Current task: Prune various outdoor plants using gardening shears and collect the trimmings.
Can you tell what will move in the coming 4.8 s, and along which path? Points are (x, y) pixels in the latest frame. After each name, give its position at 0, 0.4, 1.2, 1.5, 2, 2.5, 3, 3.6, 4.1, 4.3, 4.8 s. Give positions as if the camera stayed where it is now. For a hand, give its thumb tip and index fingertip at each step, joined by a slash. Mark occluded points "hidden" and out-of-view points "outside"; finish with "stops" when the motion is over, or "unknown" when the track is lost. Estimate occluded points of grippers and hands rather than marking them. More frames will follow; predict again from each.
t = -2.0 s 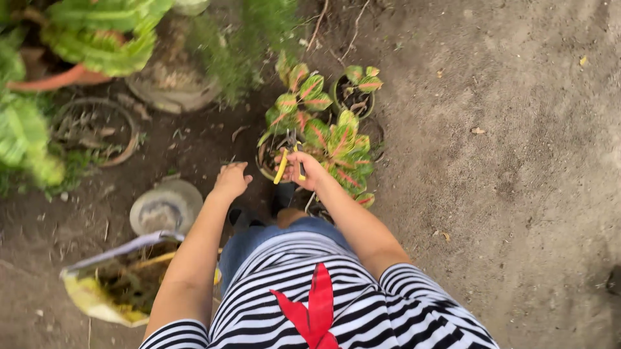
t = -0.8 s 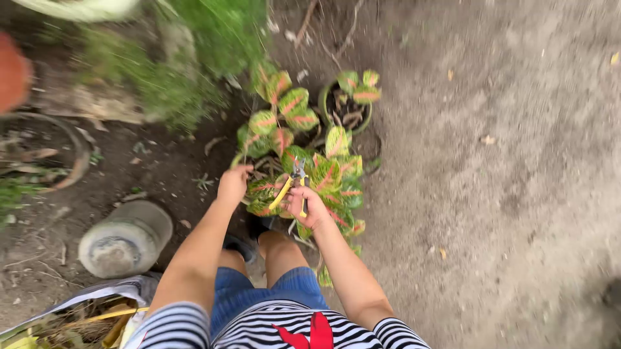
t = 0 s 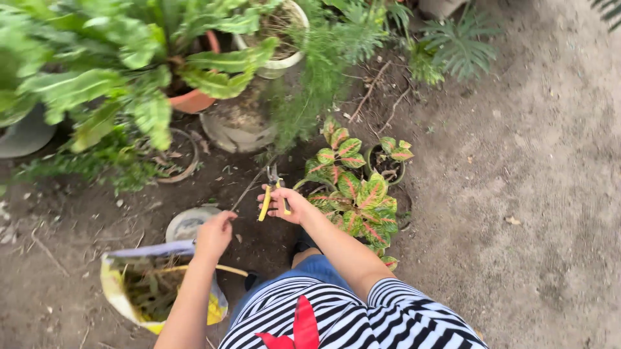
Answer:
yellow-handled pruning shears: (273, 187) (225, 215) (242, 232) (265, 229) (266, 229) (249, 240) (246, 239) (165, 295) outside outside outside
thin dry twig: (249, 187) (143, 291) hidden hidden hidden hidden hidden hidden hidden hidden hidden
left hand: (227, 225)/(233, 216) (138, 314)/(137, 295) (157, 284)/(157, 286) (167, 283)/(169, 284) (154, 295)/(159, 291) (158, 291)/(160, 292) (152, 297)/(150, 273) (163, 309)/(156, 300) outside outside outside
right hand: (273, 192)/(263, 186) (225, 223)/(215, 218) (239, 239)/(233, 232) (263, 236)/(258, 228) (261, 236)/(257, 228) (246, 247)/(240, 239) (242, 245)/(236, 238) (171, 302)/(156, 302) outside outside outside

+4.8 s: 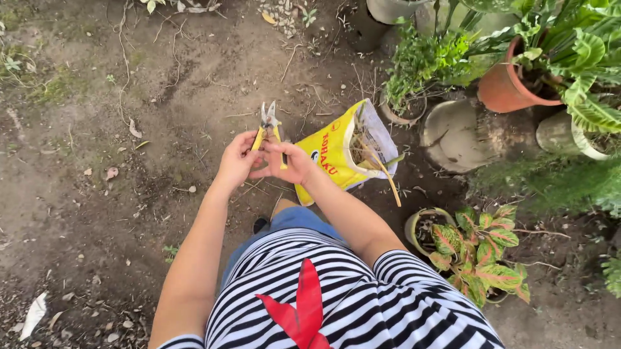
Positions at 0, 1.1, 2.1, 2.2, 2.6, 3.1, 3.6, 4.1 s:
yellow-handled pruning shears: (269, 131) outside outside outside outside outside outside outside
left hand: (258, 153)/(258, 134) outside outside outside outside outside outside outside
right hand: (274, 144)/(253, 137) outside outside outside outside outside outside outside

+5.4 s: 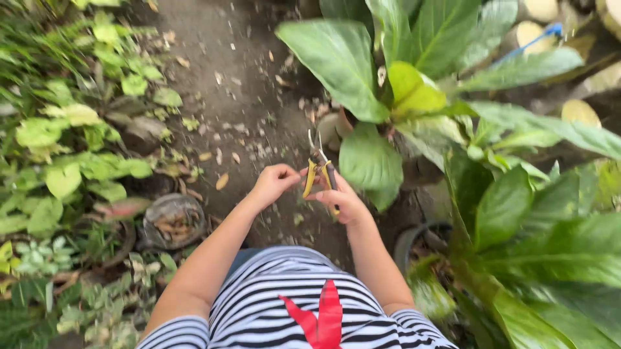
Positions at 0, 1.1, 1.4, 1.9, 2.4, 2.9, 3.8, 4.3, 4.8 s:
yellow-handled pruning shears: (319, 165) (158, 35) outside outside outside outside outside outside outside
left hand: (297, 179)/(300, 171) (169, 79)/(168, 67) (167, 23)/(172, 23) outside outside outside outside outside outside
right hand: (321, 196)/(308, 164) (170, 56)/(152, 50) outside outside outside outside outside outside outside

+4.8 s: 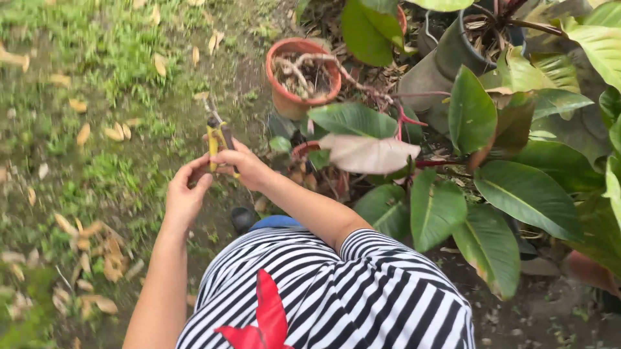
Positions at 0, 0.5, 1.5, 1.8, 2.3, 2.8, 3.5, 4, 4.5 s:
yellow-handled pruning shears: (216, 132) (208, 47) outside outside outside outside outside outside outside
left hand: (211, 176)/(209, 160) (189, 73)/(194, 68) outside outside outside outside outside outside outside
right hand: (216, 158)/(206, 140) (191, 59)/(190, 49) outside outside outside outside outside outside outside

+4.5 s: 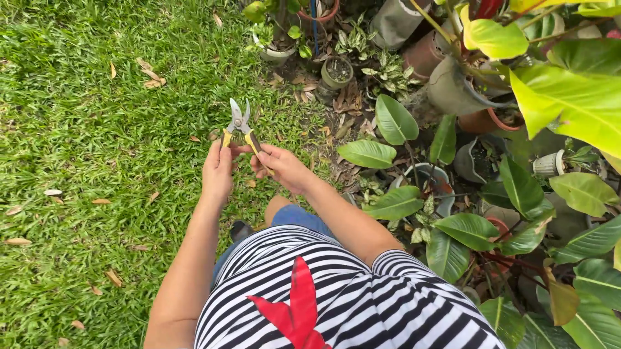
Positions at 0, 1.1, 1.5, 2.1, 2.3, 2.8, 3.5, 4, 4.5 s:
yellow-handled pruning shears: (239, 131) outside outside outside outside outside outside outside outside
left hand: (231, 149)/(237, 144) outside outside outside outside outside outside outside outside
right hand: (260, 156)/(246, 150) outside outside outside outside outside outside outside outside

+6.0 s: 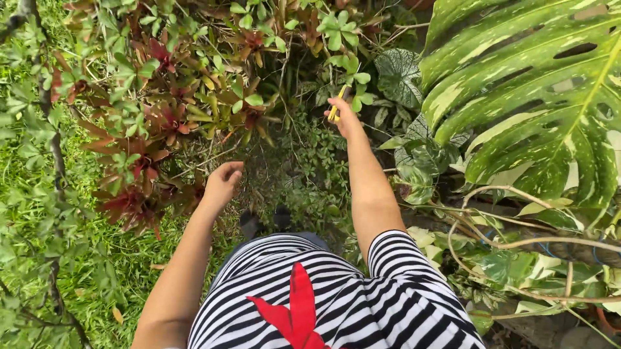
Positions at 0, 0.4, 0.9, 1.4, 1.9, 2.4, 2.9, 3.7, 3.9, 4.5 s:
yellow-handled pruning shears: (339, 103) (366, 106) (364, 104) (386, 95) (379, 106) (369, 104) (365, 105) (349, 106) (343, 103) (363, 160)
left hand: (241, 170)/(244, 161) (239, 167)/(242, 160) (263, 138)/(266, 131) (262, 61)/(255, 56) (266, 34)/(274, 32) (259, 41)/(267, 31) (234, 46)/(244, 43) (246, 38)/(267, 34) (249, 42)/(270, 37) (246, 78)/(264, 71)
right hand: (332, 97)/(334, 96) (354, 112)/(365, 106) (354, 122)/(370, 107) (372, 109)/(381, 101) (365, 115)/(380, 106) (354, 114)/(372, 106) (351, 117)/(367, 104) (335, 117)/(351, 115) (331, 116)/(348, 110) (353, 163)/(376, 141)

